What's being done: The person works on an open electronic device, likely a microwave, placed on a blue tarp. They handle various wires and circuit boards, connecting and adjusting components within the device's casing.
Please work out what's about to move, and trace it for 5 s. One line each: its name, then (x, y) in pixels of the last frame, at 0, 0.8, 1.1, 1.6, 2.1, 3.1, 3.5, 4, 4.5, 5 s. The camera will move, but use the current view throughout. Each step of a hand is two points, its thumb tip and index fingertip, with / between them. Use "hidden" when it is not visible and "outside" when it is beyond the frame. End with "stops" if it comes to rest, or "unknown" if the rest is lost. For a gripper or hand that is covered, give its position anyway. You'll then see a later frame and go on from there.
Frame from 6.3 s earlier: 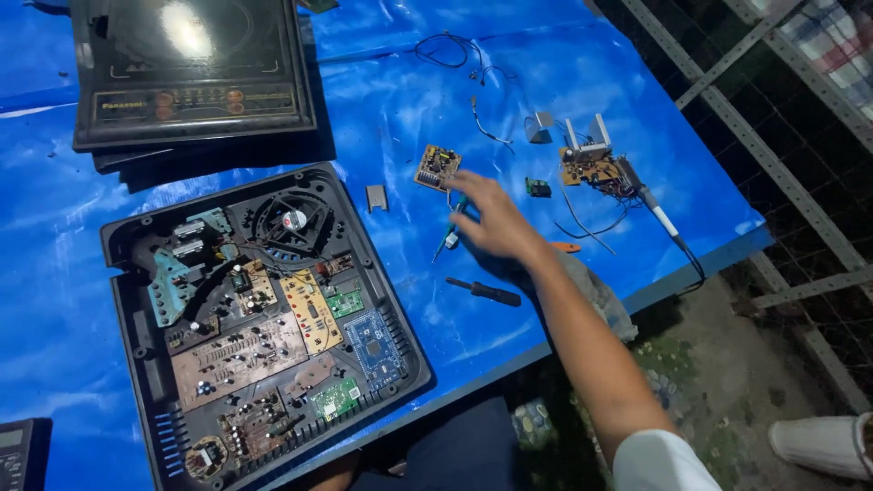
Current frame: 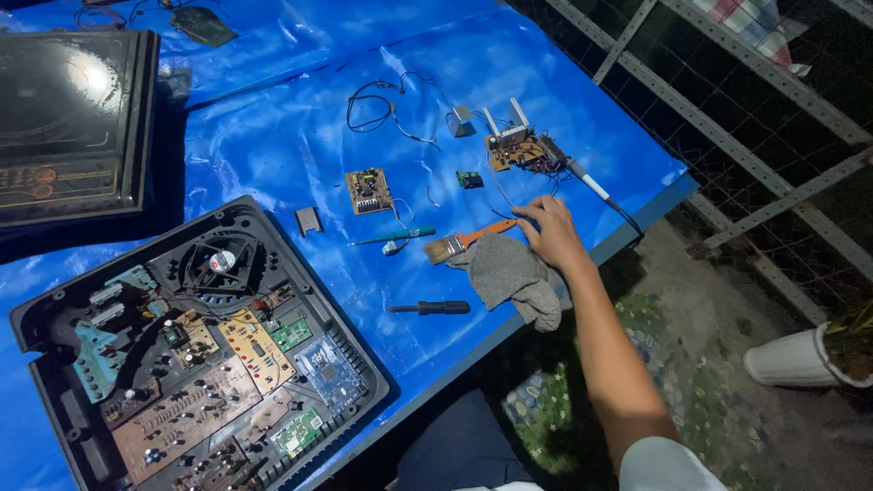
thin black wire: (551, 195) (596, 177) (576, 202) (454, 403) (399, 428) (418, 413) (395, 435) outside outside outside
right hand: (523, 220)/(515, 213) (605, 178)/(598, 173) (573, 213)/(565, 205) (460, 384)/(449, 376) (428, 424)/(419, 414) (420, 410)/(414, 398) (409, 414)/(392, 391) (396, 450)/(375, 454) outside outside/(346, 487)

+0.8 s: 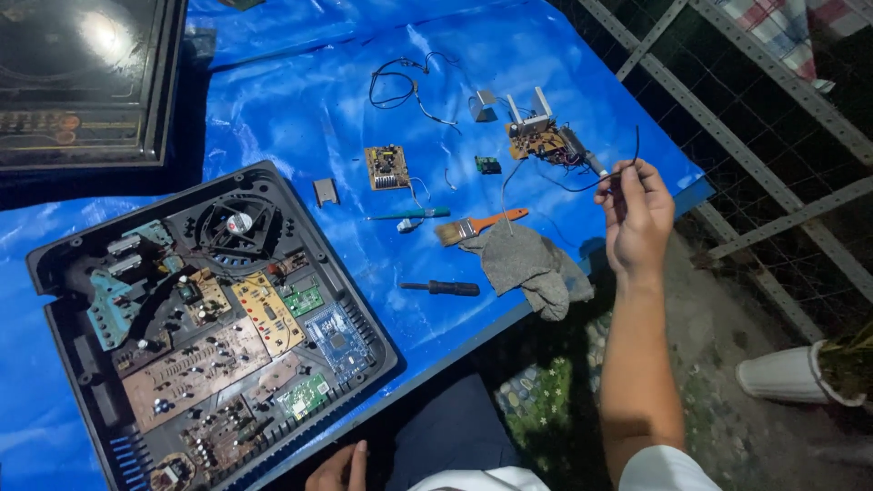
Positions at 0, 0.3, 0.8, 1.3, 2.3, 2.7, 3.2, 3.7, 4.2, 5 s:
thin black wire: (621, 169) (599, 191) (464, 378) (410, 397) (426, 386) (405, 404) (361, 456) (318, 488) (319, 477) (357, 460)
right hand: (630, 171)/(622, 165) (596, 202)/(588, 194) (471, 360)/(460, 352) (437, 396)/(429, 386) (429, 383)/(424, 371) (418, 386)/(402, 363) (403, 419)/(382, 422) outside (375, 460)/(352, 451) (413, 407)/(402, 405)

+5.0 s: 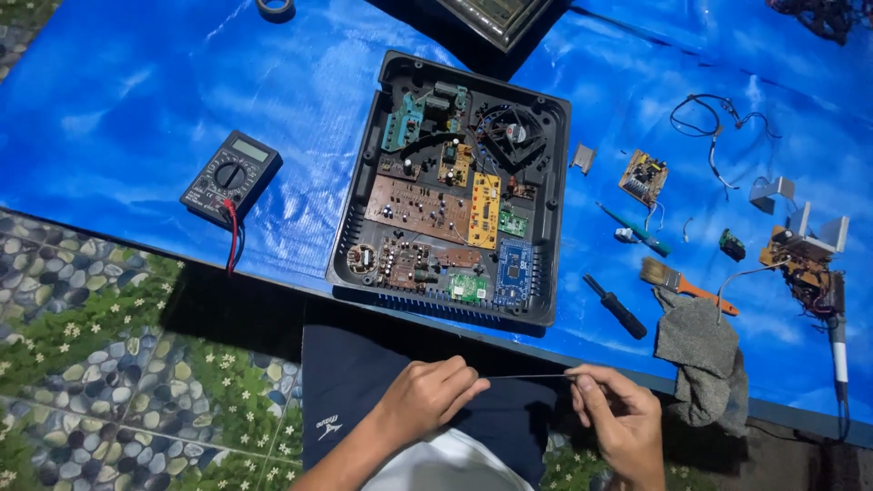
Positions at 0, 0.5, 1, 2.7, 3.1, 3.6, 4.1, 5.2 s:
thin black wire: (525, 376) (531, 376) (534, 376) (467, 398) (489, 383) (509, 390) (505, 382) (601, 365)
left hand: (484, 381)/(467, 389) (467, 369)/(458, 377) (461, 377)/(457, 377) (429, 382)/(428, 381) (461, 386)/(462, 388) (480, 389)/(477, 388) (481, 391)/(487, 371) (530, 391)/(526, 412)
right hand: (581, 383)/(570, 373) (599, 402)/(590, 389) (613, 395)/(608, 382) unknown

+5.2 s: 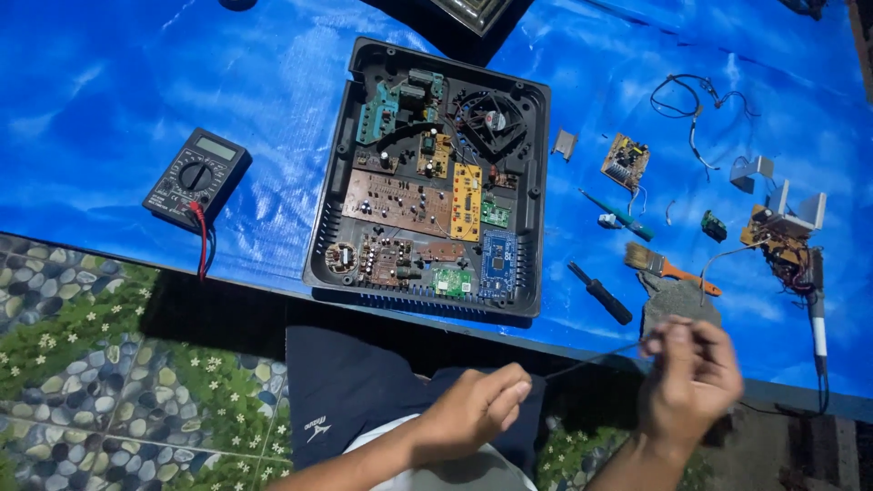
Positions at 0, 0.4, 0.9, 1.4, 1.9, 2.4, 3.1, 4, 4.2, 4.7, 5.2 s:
thin black wire: (589, 360) (585, 366) (559, 370) (534, 356) (537, 347) (518, 348) (507, 344) (503, 339) (505, 339) (508, 342) (511, 344)
left hand: (519, 390)/(515, 410) (497, 372)/(503, 383) (488, 375)/(520, 394) (507, 399)/(499, 420) (500, 409)/(486, 411) (486, 412)/(473, 419) (475, 408)/(460, 407) (472, 404)/(455, 418) (473, 404)/(456, 419) (473, 405)/(459, 408) (473, 407)/(461, 414)
right hand: (676, 328)/(685, 325) (633, 334)/(667, 311) (567, 349)/(577, 318) (555, 338)/(560, 322) (568, 322)/(554, 290) (458, 223)/(462, 171) (446, 230)/(451, 185) (451, 221)/(442, 183) (453, 212)/(447, 175) (490, 220)/(483, 202) (509, 223)/(501, 204)

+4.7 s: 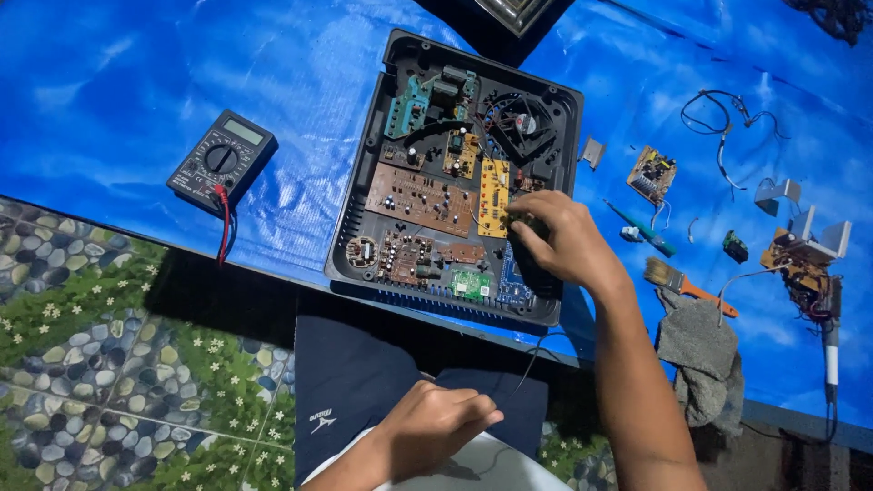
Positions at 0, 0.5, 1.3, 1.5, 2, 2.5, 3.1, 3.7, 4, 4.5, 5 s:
thin black wire: (533, 355) (536, 356) (536, 356) (535, 356) (537, 356) (533, 353) (532, 351) (464, 344) (416, 284) (266, 94) (310, 151)
short white wire: (475, 218) (475, 218) (475, 218) (475, 218) (475, 218) (475, 218) (475, 221) (523, 222) (573, 271) (587, 297) (570, 304)
left hand: (495, 416)/(481, 418) (495, 417)/(482, 423) (494, 418)/(484, 422) (495, 417)/(483, 423) (494, 418)/(480, 425) (493, 417)/(480, 424) (490, 415)/(480, 420) (452, 378)/(458, 386) (370, 320)/(382, 326) (258, 146)/(263, 162) (295, 154)/(265, 128)
right hand: (519, 229)/(513, 209) (538, 233)/(532, 214) (524, 230)/(526, 205) (526, 230)/(529, 204) (520, 227)/(519, 200) (507, 228)/(502, 217) (504, 227)/(502, 215) (535, 248)/(533, 240) (574, 307)/(575, 296) (580, 332)/(585, 321) (567, 338)/(568, 326)

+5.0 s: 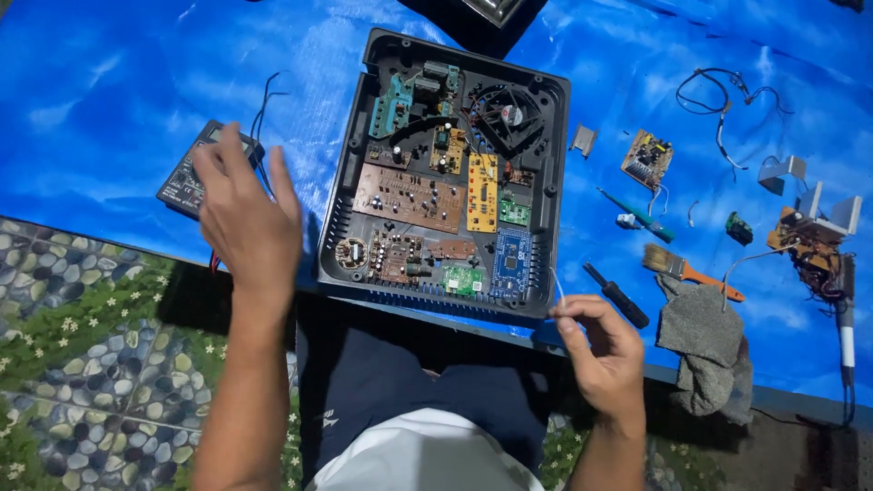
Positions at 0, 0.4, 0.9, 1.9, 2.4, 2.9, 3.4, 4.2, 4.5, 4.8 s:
short white wire: (559, 291) (488, 298) (484, 336) (476, 326) (479, 295) (464, 301) (463, 308) (502, 223) (479, 148) (466, 137)
left hand: (274, 151)/(240, 127) (482, 327)/(473, 292) (466, 339)/(474, 321) (466, 334)/(474, 325) (450, 306)/(450, 289) (431, 302)/(432, 285) (452, 325)/(455, 305) (408, 299)/(410, 287) (359, 246)/(363, 237) (354, 216)/(337, 187)
right hand: (559, 325)/(559, 314) (505, 326)/(504, 313) (496, 344)/(493, 333) (490, 334)/(490, 320) (506, 303)/(504, 291) (494, 319)/(491, 309) (478, 317)/(475, 302) (514, 229)/(514, 221) (491, 157)/(487, 154) (482, 139)/(479, 137)

